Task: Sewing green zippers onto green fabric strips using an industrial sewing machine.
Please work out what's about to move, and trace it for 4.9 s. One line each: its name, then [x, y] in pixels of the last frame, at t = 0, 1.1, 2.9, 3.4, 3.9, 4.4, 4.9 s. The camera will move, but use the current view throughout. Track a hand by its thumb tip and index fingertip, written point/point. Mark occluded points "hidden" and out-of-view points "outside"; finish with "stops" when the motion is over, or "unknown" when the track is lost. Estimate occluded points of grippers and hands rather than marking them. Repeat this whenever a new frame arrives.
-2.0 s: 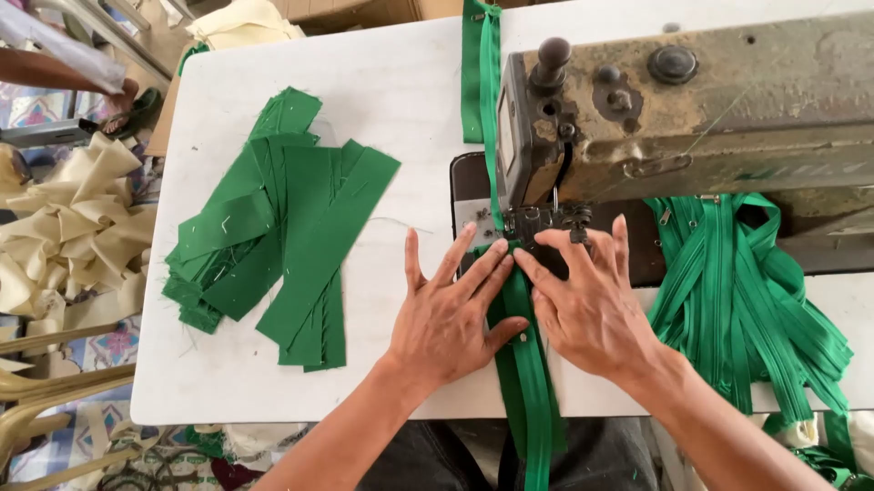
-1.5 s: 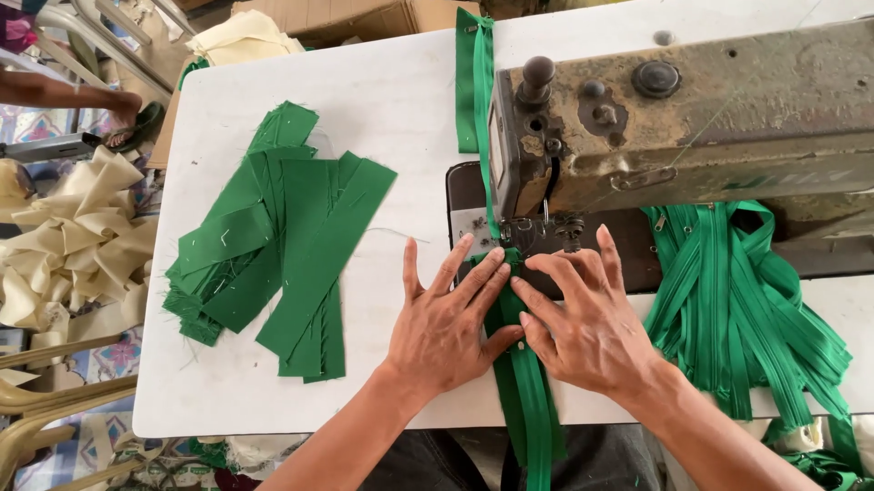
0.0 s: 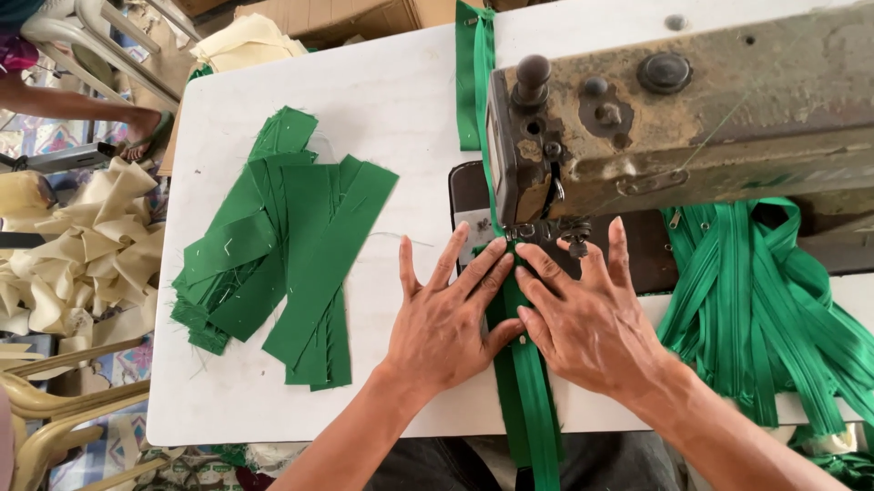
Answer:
left hand: [528, 325]/[509, 256] [526, 317]/[511, 248] [532, 322]/[532, 265] [529, 325]/[529, 267] [528, 323]/[526, 264] [526, 315]/[523, 258] [508, 299]/[520, 256]

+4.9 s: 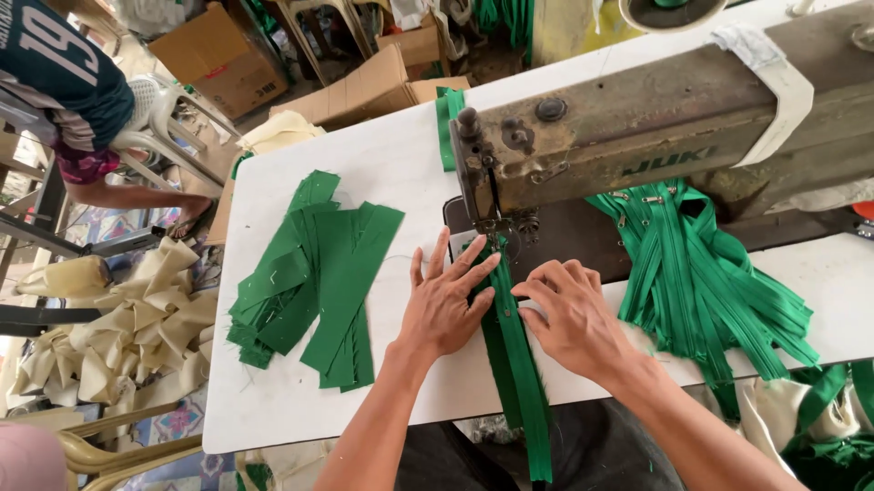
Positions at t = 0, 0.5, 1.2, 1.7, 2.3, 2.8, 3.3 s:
green zipper: [520, 357] [522, 342] [523, 335] [536, 335] [522, 346] [511, 339] [507, 321]
green fabric strip: [498, 348] [495, 336] [496, 332] [504, 344] [495, 338] [487, 325] [484, 309]
left hand: [492, 290]/[499, 258] [468, 284]/[484, 254] [461, 323]/[451, 326] [516, 316]/[477, 276] [507, 333]/[487, 272] [505, 330]/[490, 268] [499, 316]/[491, 263]
right hand: [525, 311]/[520, 297] [523, 303]/[507, 304] [533, 307]/[508, 304] [527, 299]/[512, 288] [534, 325]/[515, 321] [528, 334]/[512, 318] [517, 328]/[506, 307]

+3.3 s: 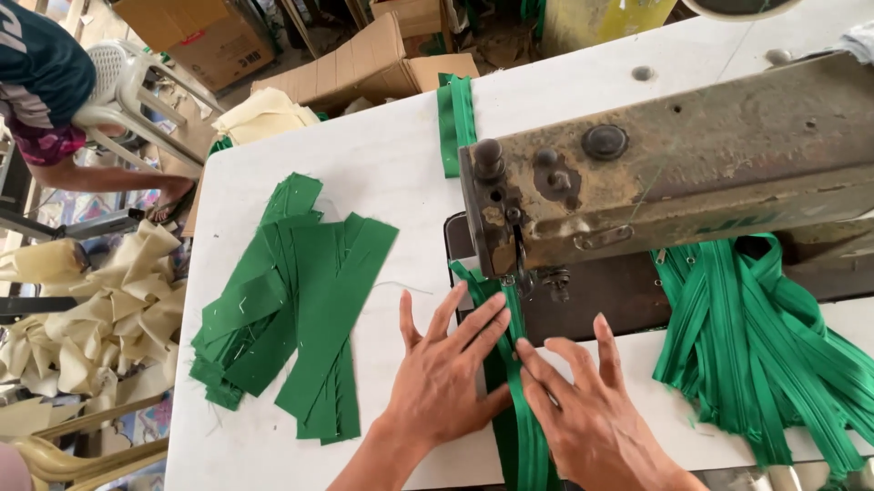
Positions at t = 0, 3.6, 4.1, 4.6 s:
green zipper: [524, 389] [524, 267] [502, 369] [512, 377]
green fabric strip: [497, 371] [506, 260] [477, 356] [488, 354]
left hand: [515, 382]/[507, 315] [491, 313]/[502, 317] [462, 277]/[470, 278] [467, 262]/[481, 274]
right hand: [537, 397]/[523, 368] [558, 295]/[547, 290] [509, 368]/[486, 361] [533, 370]/[506, 358]

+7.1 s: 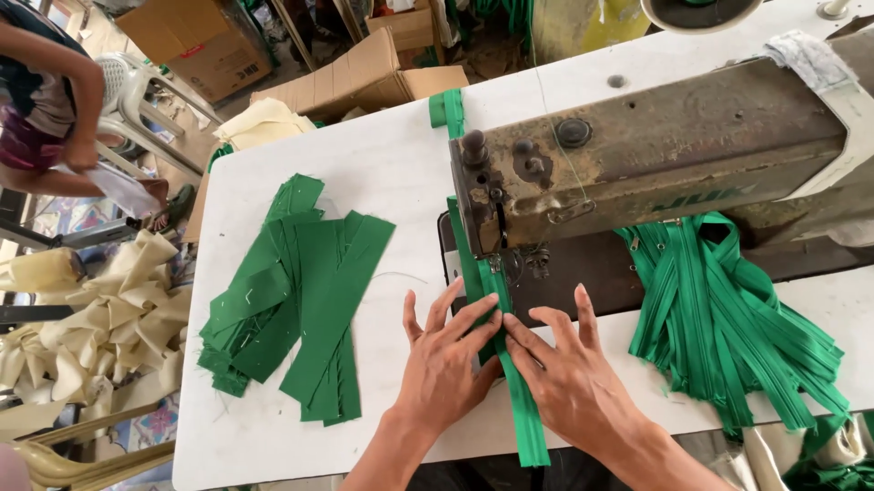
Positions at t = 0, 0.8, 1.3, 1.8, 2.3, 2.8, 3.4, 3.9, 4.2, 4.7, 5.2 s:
green zipper: [507, 341] [498, 293] [489, 275] [492, 284] [493, 277] [483, 263] [483, 268] [488, 294] stops
green fabric strip: [474, 286] [466, 259] [461, 246] [462, 245] [461, 241] [455, 229] [456, 233] [456, 245] stops
left hand: [499, 351]/[502, 321] [491, 325]/[496, 299] [488, 309]/[495, 293] [484, 311]/[494, 293] [491, 302]/[493, 287] [484, 281]/[477, 291] [480, 283]/[476, 286] [473, 304]/[481, 294] [483, 343]/[484, 300] stops
right hand: [526, 363]/[509, 337] [526, 328]/[507, 308] [521, 302]/[507, 293] [510, 299]/[503, 297] [514, 289]/[504, 294] [499, 293]/[510, 285] [505, 281]/[504, 285] [504, 299]/[504, 298] [524, 328]/[503, 310] [541, 344]/[502, 313] [525, 344]/[501, 311]

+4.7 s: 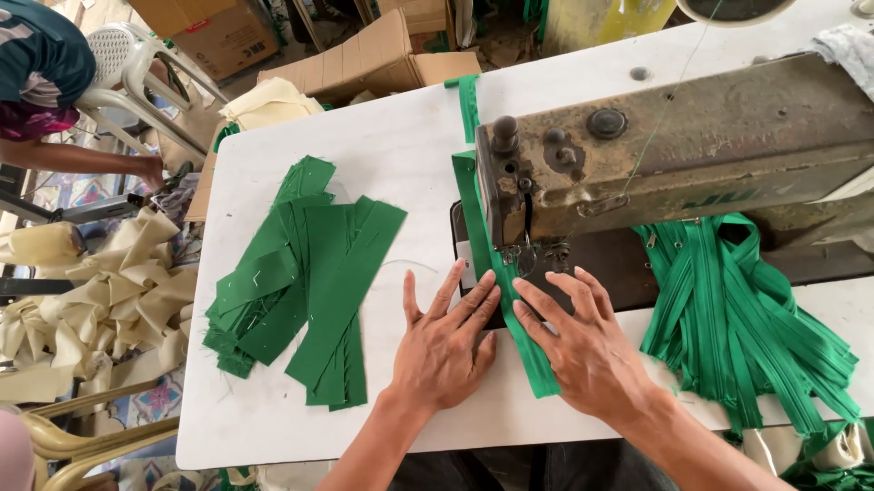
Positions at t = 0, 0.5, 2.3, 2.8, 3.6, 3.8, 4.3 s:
green fabric strip: [475, 232] [477, 230] hidden hidden [489, 269] [488, 268] hidden
left hand: [495, 332]/[498, 290] [496, 338]/[504, 290] [515, 296]/[507, 276] [515, 291]/[507, 276] [519, 319]/[509, 299] [516, 318]/[506, 296] [511, 293]/[498, 273]

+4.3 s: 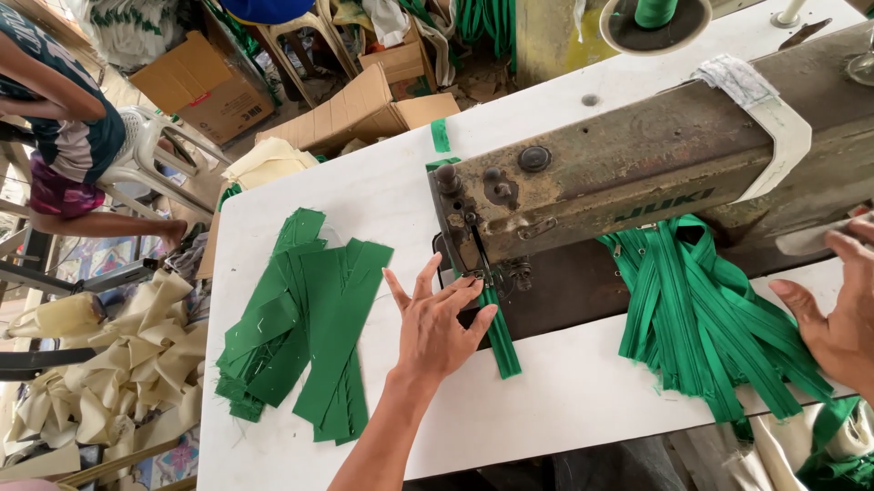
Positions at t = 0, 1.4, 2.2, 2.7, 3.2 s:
green zipper: [485, 280] [461, 234] [445, 207] stops
green fabric strip: hidden [436, 191] [422, 172] stops
left hand: [494, 307]/[482, 289] [468, 255]/[469, 230] [399, 221]/[384, 189] [352, 305]/[337, 287] [335, 301]/[327, 284]
right hand: [782, 285]/[833, 232] [479, 392]/[489, 318] [475, 380]/[489, 326] [485, 371]/[501, 328] [485, 385]/[491, 344]

